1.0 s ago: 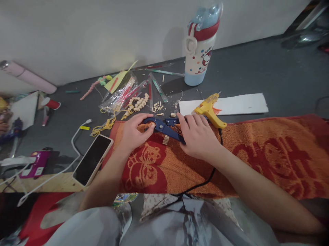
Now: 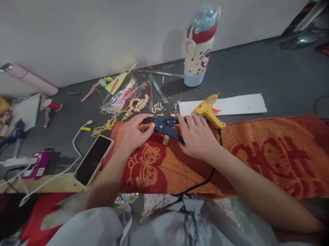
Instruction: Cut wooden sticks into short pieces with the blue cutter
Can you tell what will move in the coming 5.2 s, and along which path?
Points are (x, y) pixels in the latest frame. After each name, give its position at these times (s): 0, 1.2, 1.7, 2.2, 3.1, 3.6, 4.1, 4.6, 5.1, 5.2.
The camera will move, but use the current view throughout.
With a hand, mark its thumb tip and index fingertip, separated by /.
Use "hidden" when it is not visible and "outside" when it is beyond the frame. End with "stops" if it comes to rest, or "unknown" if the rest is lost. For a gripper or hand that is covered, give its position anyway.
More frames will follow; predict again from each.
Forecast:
left hand: (153, 125)/(153, 117) (153, 127)/(150, 113) (149, 126)/(154, 130) (146, 128)/(152, 133) (148, 129)/(153, 137) (155, 133)/(153, 114) (153, 131)/(153, 121) (152, 129)/(153, 119) (151, 127)/(154, 136) (152, 128)/(154, 138)
right hand: (181, 139)/(178, 115) (180, 146)/(173, 117) (181, 144)/(172, 115) (181, 145)/(170, 116) (180, 142)/(172, 114) (180, 144)/(171, 116) (181, 145)/(170, 117) (181, 148)/(168, 119) (180, 144)/(171, 116) (181, 145)/(171, 117)

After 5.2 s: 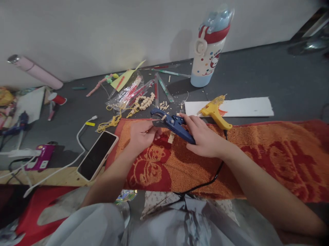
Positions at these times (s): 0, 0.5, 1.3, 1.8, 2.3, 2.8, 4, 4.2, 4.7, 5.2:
left hand: (160, 125)/(161, 135) (162, 123)/(161, 134) (158, 124)/(161, 132) (164, 127)/(164, 114) (162, 125)/(162, 115) (158, 123)/(164, 128) (157, 125)/(163, 131) (156, 125)/(160, 131) (157, 125)/(162, 130) (165, 127)/(163, 116)

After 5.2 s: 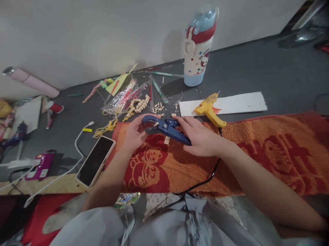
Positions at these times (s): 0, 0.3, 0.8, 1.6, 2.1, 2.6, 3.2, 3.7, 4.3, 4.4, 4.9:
blue cutter: (169, 128) (169, 128) (168, 126) (169, 128) (168, 128) (168, 129) (167, 130) (172, 120) (169, 123) stops
thin wooden stick: (156, 124) (156, 125) (155, 123) (155, 123) (155, 123) hidden hidden (160, 113) stops
left hand: (158, 129)/(156, 118) (158, 129)/(154, 118) (156, 128)/(154, 118) (156, 127)/(155, 118) (156, 126)/(155, 120) (156, 126)/(155, 126) (156, 126)/(155, 127) (145, 116)/(149, 118) (148, 126)/(154, 129) (148, 127)/(153, 129) (148, 127)/(154, 131)
right hand: (184, 145)/(172, 118) (185, 145)/(172, 119) (184, 142)/(174, 116) (183, 139)/(176, 115) (182, 139)/(176, 116) (181, 141)/(175, 117) (180, 143)/(176, 118) (183, 139)/(179, 112) (181, 143)/(174, 116) stops

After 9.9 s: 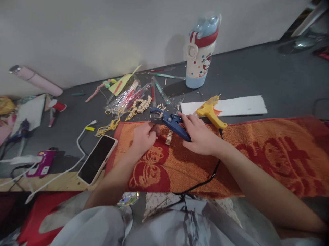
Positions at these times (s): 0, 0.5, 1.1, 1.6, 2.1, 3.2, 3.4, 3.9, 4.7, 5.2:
left hand: (151, 128)/(156, 132) (150, 128)/(153, 131) (151, 127)/(154, 131) (151, 127)/(155, 131) (152, 127)/(158, 131) (160, 127)/(159, 131) (156, 127)/(157, 132) (155, 128)/(159, 131) stops

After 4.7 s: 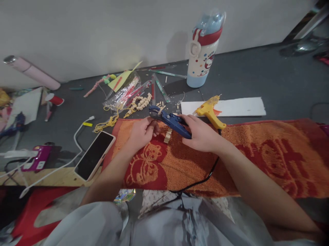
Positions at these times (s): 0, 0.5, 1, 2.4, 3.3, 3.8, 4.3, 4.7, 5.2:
right hand: (183, 137)/(176, 117) (184, 137)/(176, 118) (184, 137)/(177, 118) (185, 137)/(176, 124) (185, 137)/(180, 129) (184, 137)/(178, 127) (184, 137)/(178, 126) (185, 138)/(177, 129) (185, 137)/(178, 129)

